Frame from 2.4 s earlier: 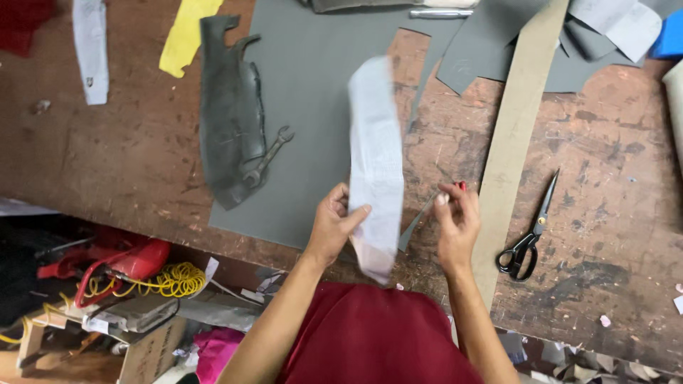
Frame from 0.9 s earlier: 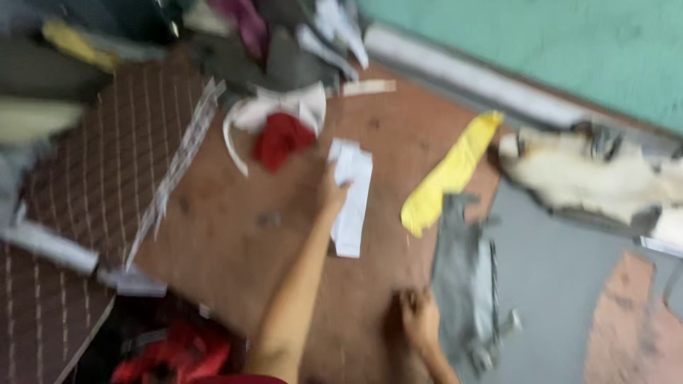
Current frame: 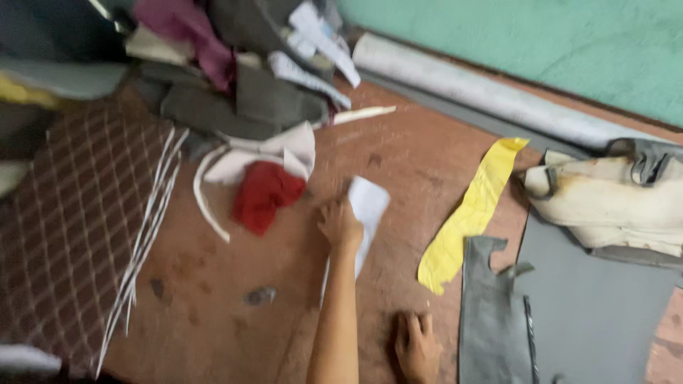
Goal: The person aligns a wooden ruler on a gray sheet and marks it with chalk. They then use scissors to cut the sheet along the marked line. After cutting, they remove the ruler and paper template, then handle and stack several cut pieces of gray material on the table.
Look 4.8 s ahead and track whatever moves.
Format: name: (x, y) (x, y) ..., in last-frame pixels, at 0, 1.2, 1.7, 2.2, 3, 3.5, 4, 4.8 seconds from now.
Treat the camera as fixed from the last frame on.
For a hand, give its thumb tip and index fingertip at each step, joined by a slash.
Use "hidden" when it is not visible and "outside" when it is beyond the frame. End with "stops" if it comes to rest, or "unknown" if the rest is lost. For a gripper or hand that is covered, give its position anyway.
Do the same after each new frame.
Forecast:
red-handled pliers: outside outside outside outside outside outside outside (432, 347)
notched dark gray leather panel: (494, 320) (494, 320) (494, 320) (494, 320) (498, 335) (489, 327) (488, 344) (488, 344)
left hand: (350, 217)/(340, 198) (371, 291)/(364, 272) (386, 315)/(382, 293) outside/(517, 379) outside outside/(469, 380) outside (432, 343)/(426, 343)
right hand: (400, 322)/(405, 317) (374, 321)/(381, 299) outside outside outside outside outside outside

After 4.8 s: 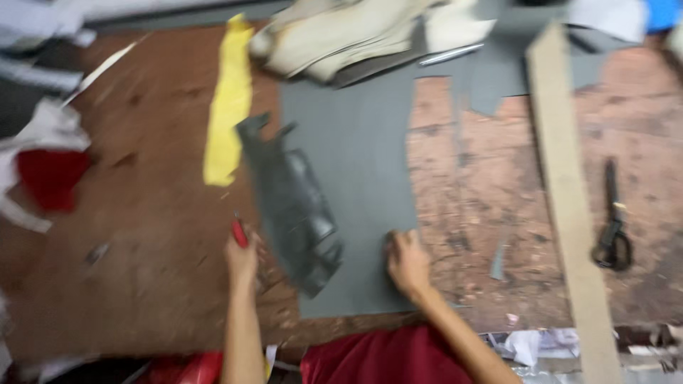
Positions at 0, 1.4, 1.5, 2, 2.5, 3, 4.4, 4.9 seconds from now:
red-handled pliers: (239, 231) (135, 202) stops
yellow template strip: (228, 101) (227, 116) (221, 130) (283, 238) (271, 258) (260, 255) (228, 210) hidden
left hand: (254, 230)/(255, 232) (234, 120)/(200, 79) (216, 129)/(181, 92) (295, 249)/(284, 218) (221, 218)/(216, 197) (192, 204)/(192, 187) (220, 212)/(205, 181) unknown
right hand: (391, 245)/(391, 234) (392, 234)/(398, 231) (392, 234)/(398, 231) (300, 275)/(304, 250) (345, 308)/(347, 306) (332, 298)/(334, 301) (285, 300)/(278, 279) (360, 253)/(367, 228)

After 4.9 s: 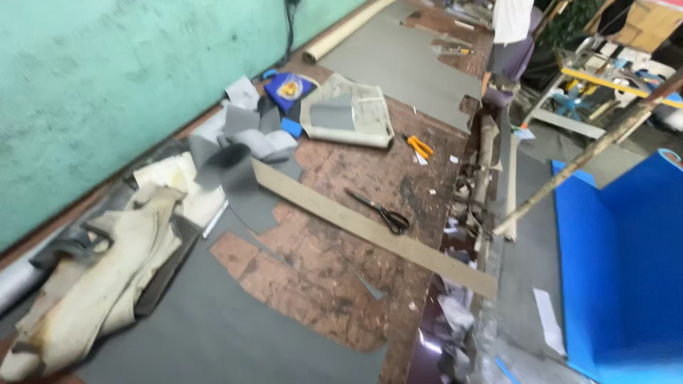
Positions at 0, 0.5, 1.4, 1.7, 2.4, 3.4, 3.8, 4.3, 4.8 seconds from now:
notched dark gray leather panel: hidden hidden (252, 369) (257, 382) outside (232, 329) outside outside outside
right hand: outside/(277, 369) (315, 354)/(291, 342) (312, 343)/(299, 328) outside/(303, 365) outside/(308, 365) (311, 345)/(307, 328) outside outside (303, 344)/(315, 343)

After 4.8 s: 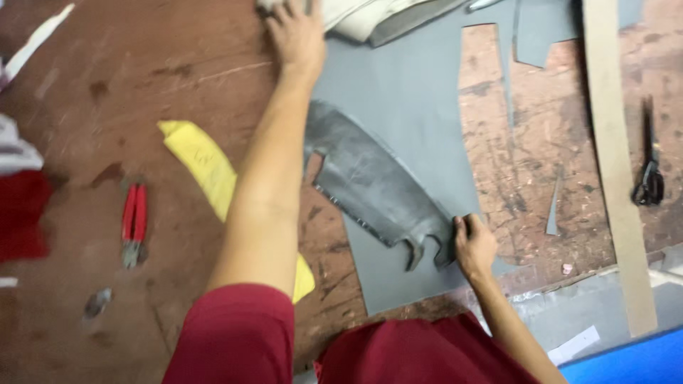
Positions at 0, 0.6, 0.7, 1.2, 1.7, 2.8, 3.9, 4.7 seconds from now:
notched dark gray leather panel: (374, 181) (367, 185) (354, 201) (375, 203) (389, 206) (377, 205) stops
long chalk-marked gray leather strip: hidden hidden hidden hidden outside (389, 154) (427, 240) (243, 246)
left hand: (317, 22)/outside (377, 223)/(389, 212) (389, 246)/(392, 235) (332, 193)/(313, 178) (295, 92)/(266, 58) (384, 228)/(368, 208) (399, 188)/(380, 147) (192, 178)/(159, 161)
right hand: (456, 212)/(463, 220) (452, 210)/(451, 205) (429, 225)/(424, 219) (432, 245)/(433, 242) (457, 208)/(458, 203) (446, 192)/(451, 180) (444, 270)/(449, 272) (349, 273)/(341, 263)

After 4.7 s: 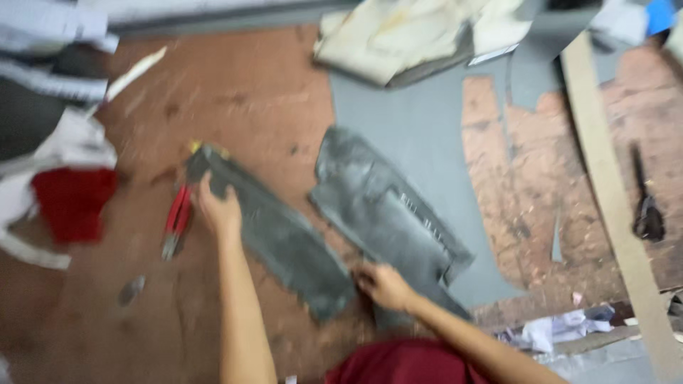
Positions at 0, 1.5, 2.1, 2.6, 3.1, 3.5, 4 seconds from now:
small tapered gray leather piece: hidden (385, 255) (280, 237) (302, 229) stops
wide gray leather panel: hidden hidden hidden (393, 31) (419, 22) (463, 184) (435, 231)
left hand: (234, 181)/(211, 164) (376, 223)/(373, 223) (245, 199)/(235, 182) (341, 98)/(340, 67) (375, 30)/(375, 9) (400, 210)/(422, 198) (366, 220)/(360, 200)
right hand: (361, 279)/(355, 270) (405, 256)/(396, 224) (355, 311)/(348, 301) (406, 242)/(405, 221) (404, 243)/(404, 220) (436, 231)/(433, 230) (484, 256)/(479, 261)

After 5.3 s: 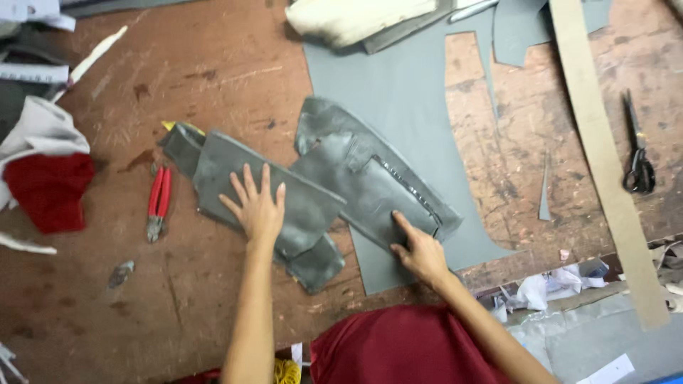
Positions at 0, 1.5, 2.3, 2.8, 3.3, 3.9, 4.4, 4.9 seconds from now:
worn gray leather panel with stitched edge: hidden (361, 168) (427, 227) stops
brownish rectangular leather panel: hidden hidden outside outside (437, 168) (431, 164) (424, 152) (424, 152)
left hand: (284, 185)/(265, 164) (363, 221)/(345, 206) (361, 131)/(353, 117) (394, 21)/(378, 28) (407, 223)/(390, 215) (351, 195)/(339, 172) (345, 107)/(334, 79) (357, 24)/outside
right hand: (394, 247)/(397, 210) (412, 220)/(423, 197) (476, 191)/(479, 184) (471, 196)/(475, 183) (479, 188)/(480, 180) (463, 211)/(465, 209) (468, 209)/(467, 201) (476, 206)/(478, 195)

